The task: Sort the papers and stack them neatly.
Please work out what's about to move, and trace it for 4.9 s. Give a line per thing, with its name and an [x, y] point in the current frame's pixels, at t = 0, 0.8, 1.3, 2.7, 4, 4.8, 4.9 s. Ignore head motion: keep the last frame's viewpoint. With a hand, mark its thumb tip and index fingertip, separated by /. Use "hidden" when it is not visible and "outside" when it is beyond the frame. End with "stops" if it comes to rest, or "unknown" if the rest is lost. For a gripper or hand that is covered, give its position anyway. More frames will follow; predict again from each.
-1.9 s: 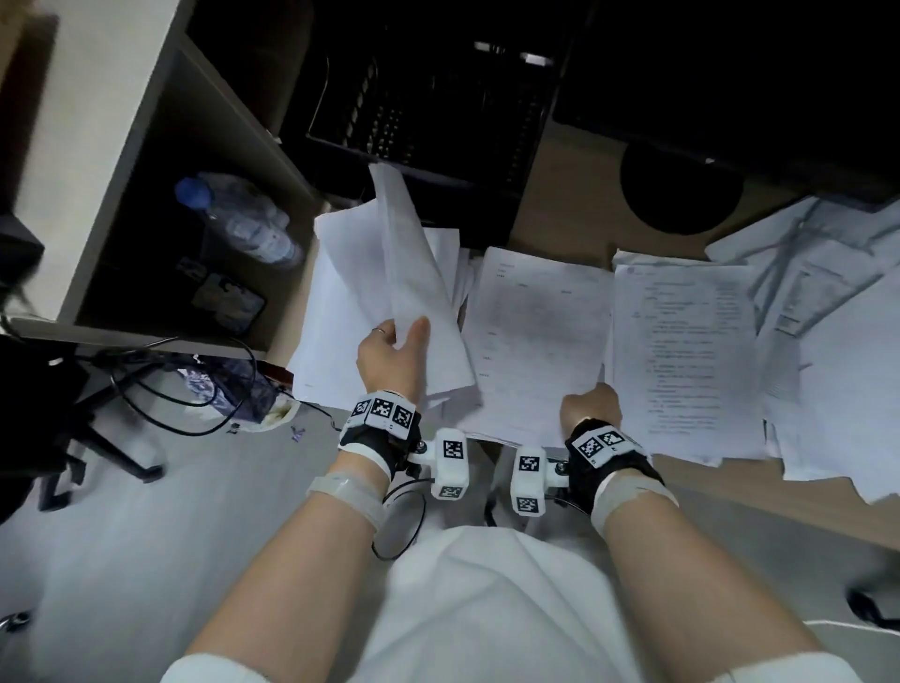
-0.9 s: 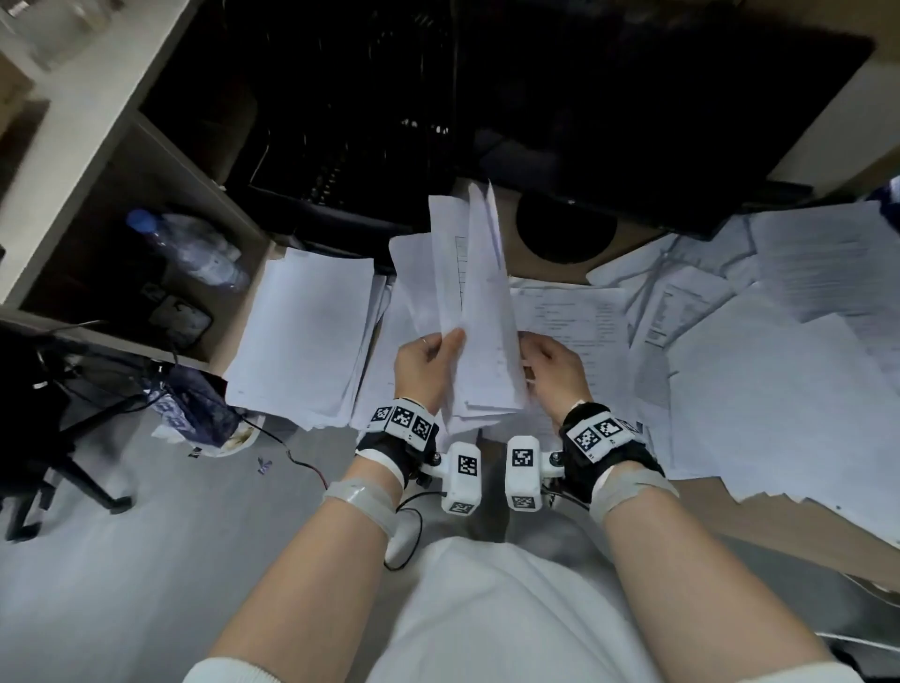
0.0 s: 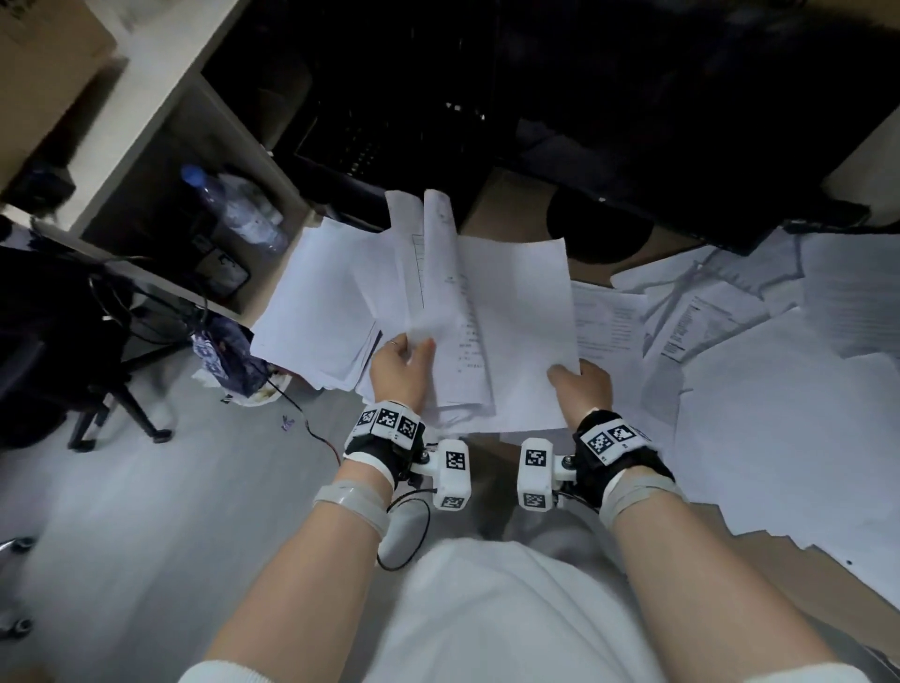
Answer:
sheaf of white pages with short text: [422, 303] [248, 265] [317, 261] [467, 297] [418, 311] [342, 303] [345, 311]
blank white sheet: [517, 331] [374, 288] [322, 301] stops
sheet with printed text lines: [457, 310] [294, 269] [369, 278] [583, 321] [570, 356] stops
sheet with printed table: hidden [261, 244] [341, 241] [501, 302] [474, 309] [431, 317] [435, 323]
left hand: [432, 338]/[430, 346] [258, 294]/[248, 308] [327, 290]/[331, 308] [486, 319]/[488, 337] [419, 335]/[426, 350] [328, 315]/[327, 336] [330, 320]/[327, 342]
right hand: [556, 368]/[552, 371] [349, 334]/[346, 339] [353, 265]/[385, 287] [562, 369]/[557, 368] [494, 343]/[498, 352] [407, 359]/[438, 351] [413, 365]/[452, 359]

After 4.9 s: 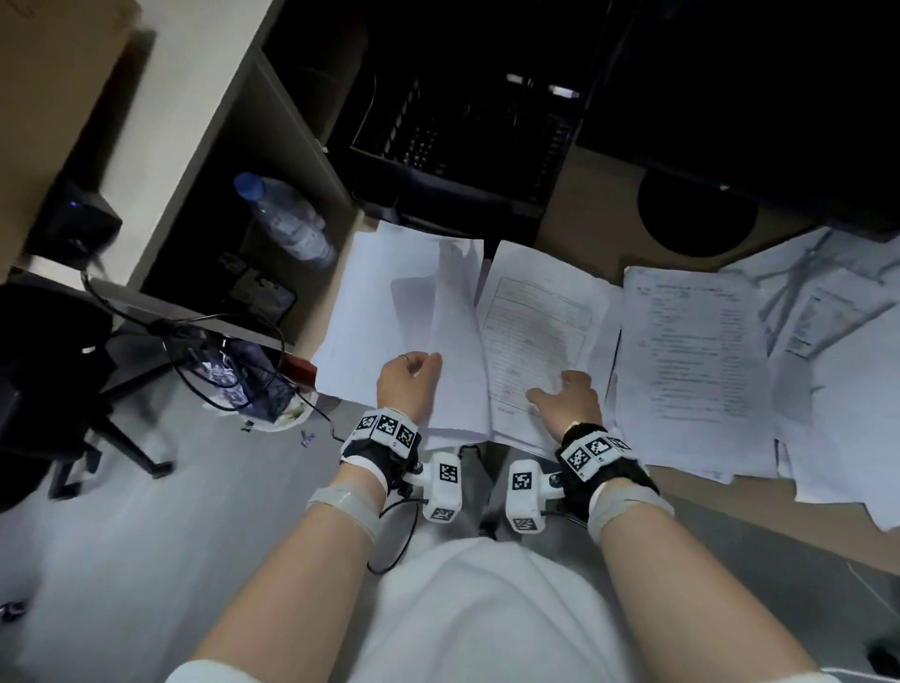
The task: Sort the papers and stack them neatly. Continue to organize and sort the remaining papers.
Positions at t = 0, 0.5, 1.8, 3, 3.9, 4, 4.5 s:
sheaf of white pages with short text: [447, 338] [457, 348] [686, 368] [679, 363] [679, 361] [682, 359] [684, 368]
left hand: [434, 353]/[427, 376] [455, 377]/[448, 389] [614, 401]/[604, 366] [675, 370]/[608, 362] [655, 396]/[602, 362] [663, 386]/[595, 356] [729, 346]/[695, 327]
right hand: [529, 391]/[562, 376] [554, 401]/[576, 400] [746, 419]/[735, 410] [717, 393]/[721, 403] [735, 404]/[757, 420] [736, 411]/[756, 425] [810, 390]/[819, 390]

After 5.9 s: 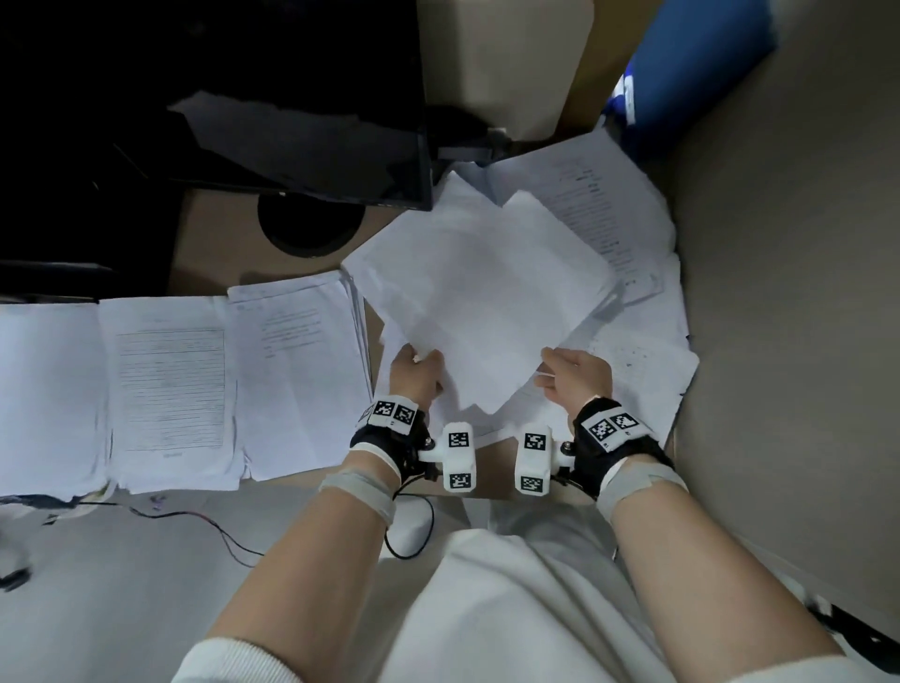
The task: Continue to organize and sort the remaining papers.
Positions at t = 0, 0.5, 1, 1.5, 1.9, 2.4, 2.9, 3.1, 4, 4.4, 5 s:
bundle of loose white papers: [481, 289] [499, 327] [510, 328] [508, 338] [512, 340] [526, 309] [507, 315] [510, 320] [519, 342] [507, 300] [497, 325]
left hand: [441, 359]/[437, 361] [439, 363]/[434, 376] [427, 381]/[426, 368] [448, 375]/[443, 381] [449, 363]/[431, 392] [459, 385]/[444, 393] [454, 355]/[439, 353] [457, 376]/[451, 374] [507, 404]/[501, 410] [503, 365]/[487, 379] [462, 354]/[447, 359]
right hand: [544, 350]/[543, 361] [550, 392]/[550, 409] [575, 395]/[567, 406] [549, 412]/[548, 437] [561, 407]/[565, 433] [542, 375]/[541, 383] [548, 370]/[554, 372] [545, 366]/[586, 367] [582, 344]/[611, 329] [577, 335]/[569, 329] [544, 358]/[547, 360]

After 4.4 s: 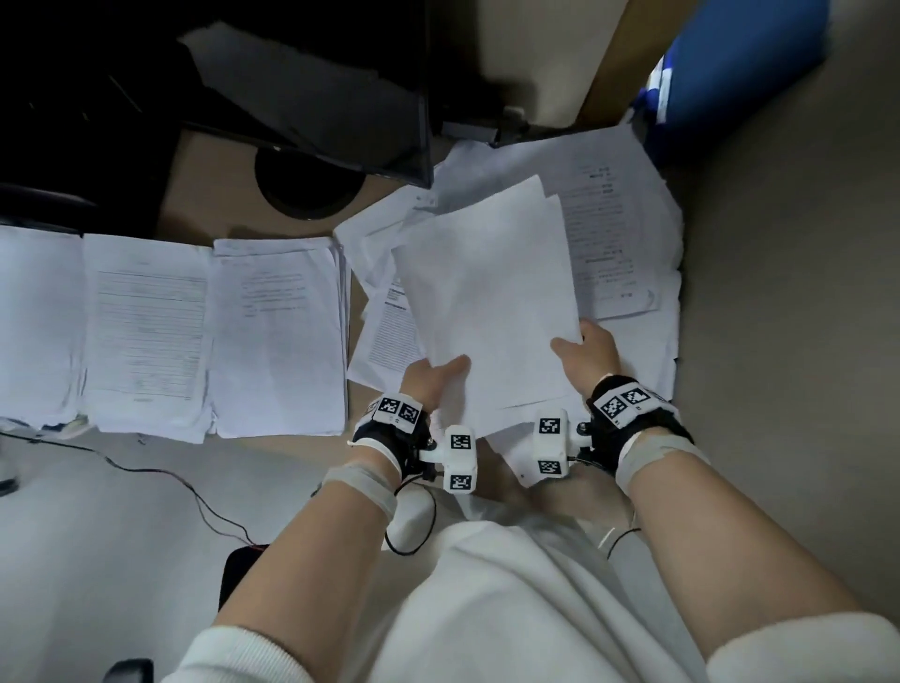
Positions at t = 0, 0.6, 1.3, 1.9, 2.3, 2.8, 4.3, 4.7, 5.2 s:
bundle of loose white papers: [492, 296] [480, 319] [486, 299] [434, 280] [402, 249] [253, 232] [431, 330] [407, 365] [462, 375]
left hand: [476, 363]/[461, 374] [438, 345]/[424, 347] [427, 321]/[414, 331] [375, 344]/[376, 335] [349, 316]/[352, 305] [237, 316]/[262, 314] [307, 369]/[315, 370] [348, 455]/[365, 446] [395, 442]/[384, 429]
right hand: [559, 343]/[553, 335] [523, 360]/[526, 363] [496, 338]/[530, 346] [471, 339]/[514, 353] [446, 310]/[451, 337] [367, 281]/[363, 311] [463, 379]/[474, 377] [419, 417]/[440, 428] [502, 458]/[495, 443]

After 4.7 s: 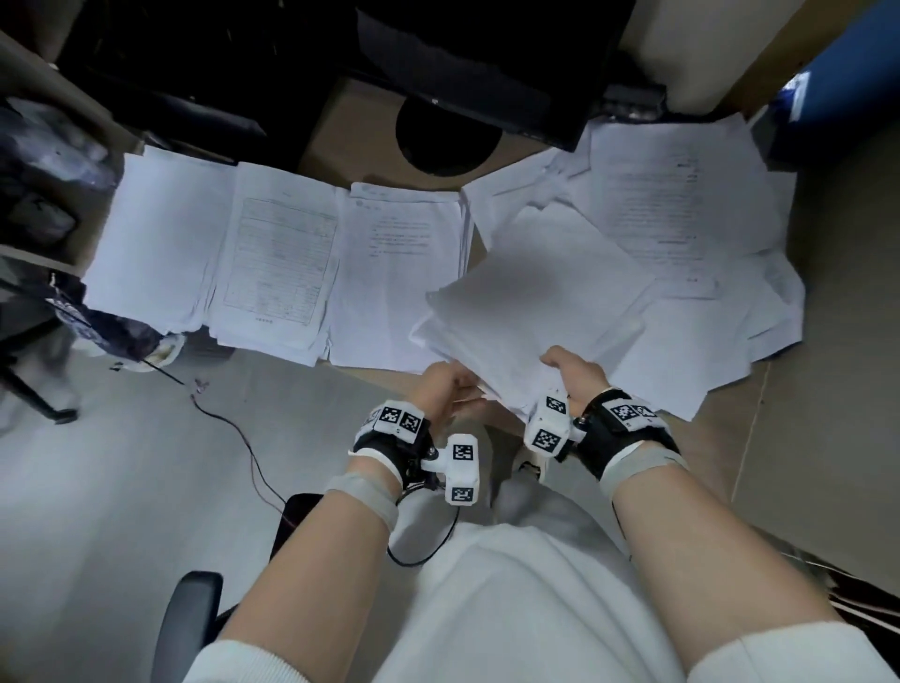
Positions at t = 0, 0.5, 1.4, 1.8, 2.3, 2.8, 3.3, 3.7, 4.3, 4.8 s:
bundle of loose white papers: [537, 303] [616, 302] [662, 235] [656, 241] [648, 245] [646, 319] [683, 312] [700, 279] [674, 257] [664, 267]
left hand: [474, 377]/[486, 375] [543, 356]/[525, 349] [616, 243]/[597, 244] [640, 222]/[602, 237] [603, 240]/[591, 229] [590, 314]/[583, 325] [594, 284]/[588, 297] [608, 263]/[595, 254] [615, 229]/[581, 214] [607, 253]/[575, 253]
right hand: [540, 356]/[551, 375] [635, 395]/[626, 381] [699, 261]/[705, 261] [679, 227]/[695, 254] [693, 245]/[706, 251] [696, 330]/[704, 349] [729, 337]/[738, 351] [728, 313]/[730, 341] [720, 284]/[717, 283] [706, 284]/[736, 305]

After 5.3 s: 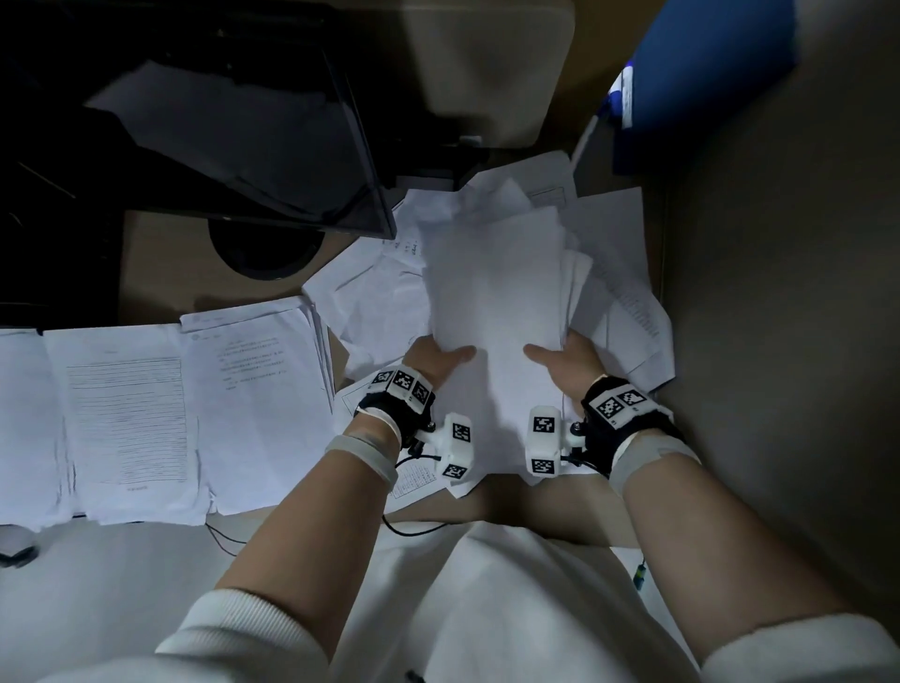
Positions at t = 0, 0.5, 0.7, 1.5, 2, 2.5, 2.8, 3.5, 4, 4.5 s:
bundle of loose white papers: [499, 331] [477, 332] [471, 327] [518, 382] [469, 430] [476, 407] [462, 384] [464, 384] [491, 413] [460, 415]
left hand: [471, 348]/[443, 352] [464, 348]/[412, 331] [445, 337]/[409, 323] [471, 409]/[455, 399] [434, 466]/[418, 455] [433, 445]/[390, 417] [431, 432]/[389, 401] [414, 427]/[391, 421] [431, 432]/[384, 407] [434, 436]/[386, 436]
right hand: [528, 347]/[539, 341] [530, 349]/[560, 337] [518, 337]/[545, 333] [567, 420]/[604, 433] [590, 452]/[596, 457] [605, 438]/[589, 424] [579, 410]/[576, 385] [554, 386]/[547, 389] [566, 427]/[584, 400] [518, 427]/[546, 383]

